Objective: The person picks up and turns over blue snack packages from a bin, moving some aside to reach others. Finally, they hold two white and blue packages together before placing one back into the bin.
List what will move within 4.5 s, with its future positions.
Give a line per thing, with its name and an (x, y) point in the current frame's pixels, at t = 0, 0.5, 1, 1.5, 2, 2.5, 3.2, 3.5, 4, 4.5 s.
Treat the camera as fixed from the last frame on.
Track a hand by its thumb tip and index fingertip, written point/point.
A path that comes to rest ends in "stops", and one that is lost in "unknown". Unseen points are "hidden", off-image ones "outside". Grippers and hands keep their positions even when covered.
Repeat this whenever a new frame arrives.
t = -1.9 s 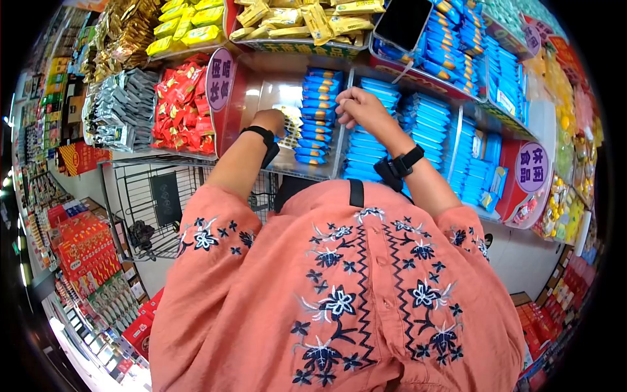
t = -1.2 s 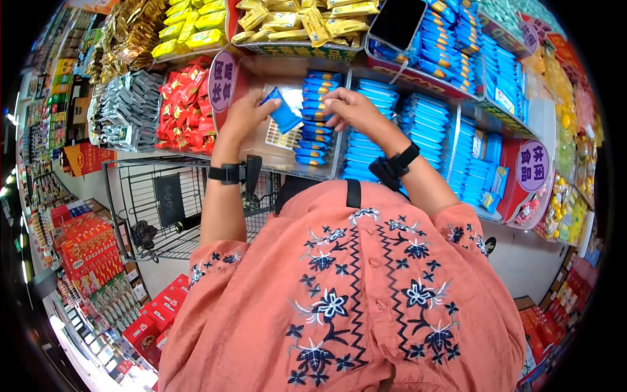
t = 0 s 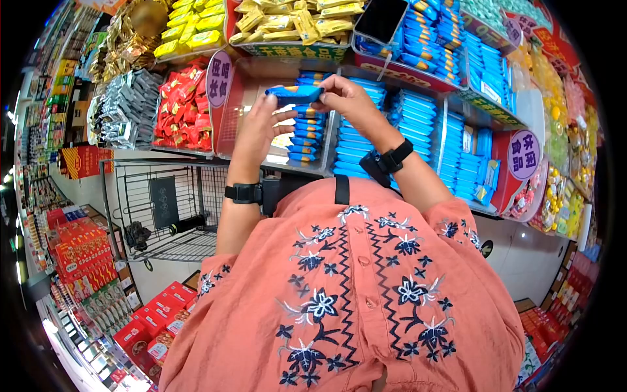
left hand: (270, 95)/(283, 92) (275, 105)/(277, 88) (286, 111)/(284, 103) (298, 120)/(298, 112) (306, 126)/(299, 118) (305, 142)/(297, 137) (304, 143)/(296, 142) stops
right hand: (321, 95)/(319, 94) (321, 94)/(319, 83) (335, 91)/(330, 84) (360, 110)/(355, 105) (378, 119)/(372, 115) (400, 143)/(397, 139) (414, 174)/(414, 167) (414, 175)/(417, 169) stops

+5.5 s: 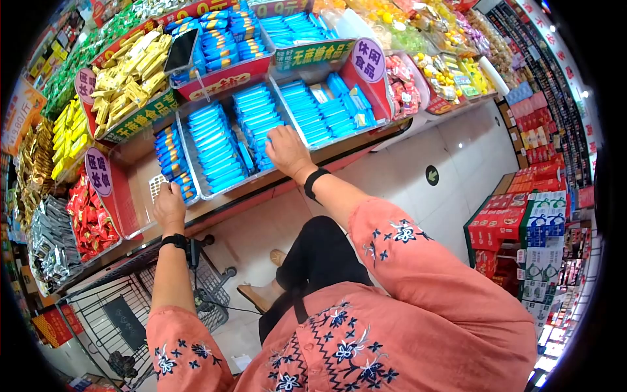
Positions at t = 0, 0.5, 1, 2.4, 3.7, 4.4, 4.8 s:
right hand: (268, 143)/(271, 139) (269, 143)/(273, 140) (269, 142)/(272, 139) (271, 142)/(273, 140) (279, 137)/(278, 131) (300, 112)/(297, 109) (298, 114)/(295, 111)

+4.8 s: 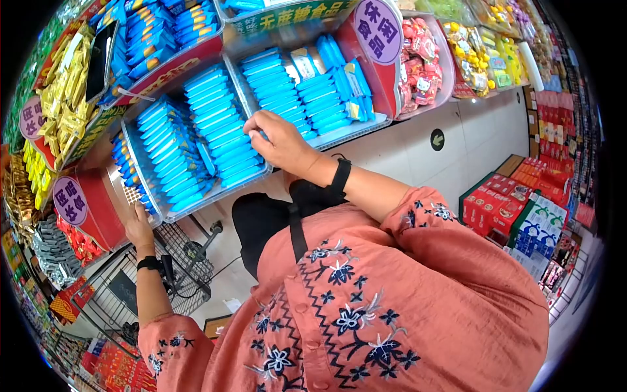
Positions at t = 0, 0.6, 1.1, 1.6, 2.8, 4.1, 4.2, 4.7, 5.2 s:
left hand: (137, 203)/(142, 208) (138, 206)/(137, 204) (137, 206)/(138, 207) (136, 207)/(135, 203) (135, 198)/(134, 197) (136, 204)/(134, 204) stops
right hand: (253, 134)/(250, 129) (275, 111)/(268, 115) (304, 115)/(301, 116) (313, 121)/(313, 124) (314, 124)/(314, 127) (312, 123)/(313, 123) (314, 123)/(315, 122) (314, 128)/(315, 125) (315, 112)/(313, 108)

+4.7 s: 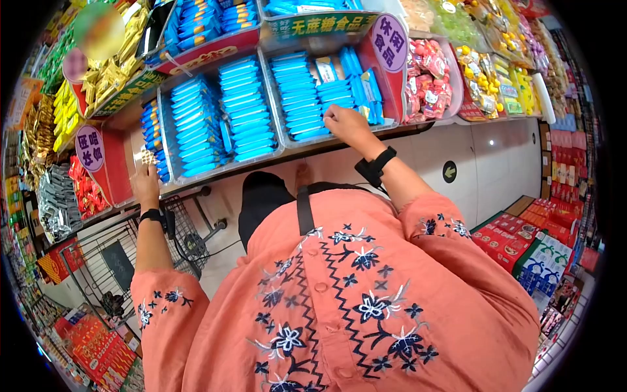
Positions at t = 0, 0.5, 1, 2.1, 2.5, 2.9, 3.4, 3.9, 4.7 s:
white and blue snack package: (326, 70) (326, 70) (326, 70) (320, 67) (321, 55) (312, 56) (284, 62) (271, 72) (256, 89)
left hand: (151, 165)/(152, 170) (152, 167)/(152, 170) (150, 164)/(152, 170) (151, 165)/(152, 170) (150, 164)/(152, 169) (164, 128)/(168, 126) (254, 85)/(262, 84) (253, 88)/(256, 93) (246, 99)/(249, 101)
right hand: (327, 120)/(328, 119) (329, 106)/(328, 105) (319, 72)/(324, 64) (319, 69)/(327, 66) (322, 52)/(327, 58) (323, 59)/(318, 64) (298, 67)/(291, 72) (285, 78)/(279, 83) (284, 97)/(281, 101)

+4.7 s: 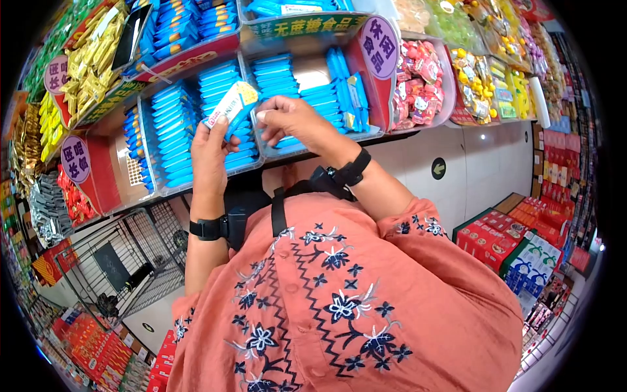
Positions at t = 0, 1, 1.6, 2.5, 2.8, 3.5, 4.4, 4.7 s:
white and blue snack package: (230, 108) (229, 123) (225, 129) (209, 142) stops
white and blue snack package: (357, 92) (350, 94) (327, 83) (266, 104) (260, 111) (254, 117) (248, 120) (247, 121)
left hand: (222, 117)/(226, 117) (223, 128)/(224, 131) (219, 137)/(203, 136) (260, 126)/(250, 101) (254, 126)/(248, 106) (244, 126)/(241, 109) (233, 122)/(231, 111) (232, 123)/(229, 112)
right hand: (261, 115)/(259, 116) (353, 81)/(352, 76) (333, 78)/(337, 64) (283, 96)/(283, 77) (279, 101)/(278, 82) (274, 104)/(272, 89) (275, 110)/(275, 100) (274, 112)/(274, 102)

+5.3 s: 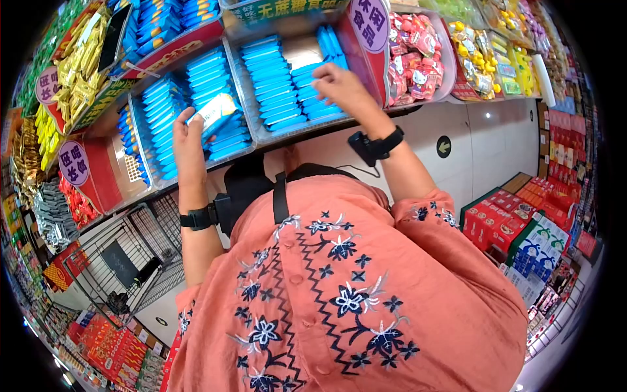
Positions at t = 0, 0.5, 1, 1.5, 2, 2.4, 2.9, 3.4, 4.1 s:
white and blue snack package: (215, 115) (199, 120) (210, 117) (212, 117) hidden hidden hidden hidden hidden
white and blue snack package: (346, 97) (346, 97) (341, 98) (345, 95) (264, 89) (235, 98) (225, 101) (208, 113) (202, 116)
left hand: (197, 116)/(195, 109) (185, 123)/(181, 119) (196, 120)/(192, 116) (196, 122)/(183, 116) (213, 97)/(225, 92) (211, 104)/(220, 96) (204, 105)/(210, 98) (202, 115)/(202, 112) (198, 123)/(188, 118)
right hand: (312, 84)/(314, 79) (344, 85)/(346, 80) (342, 90)/(343, 81) (351, 81)/(353, 76) (294, 60)/(290, 61) (266, 68)/(260, 69) (257, 71)/(252, 71) (253, 90)/(250, 88) (282, 98)/(279, 100)

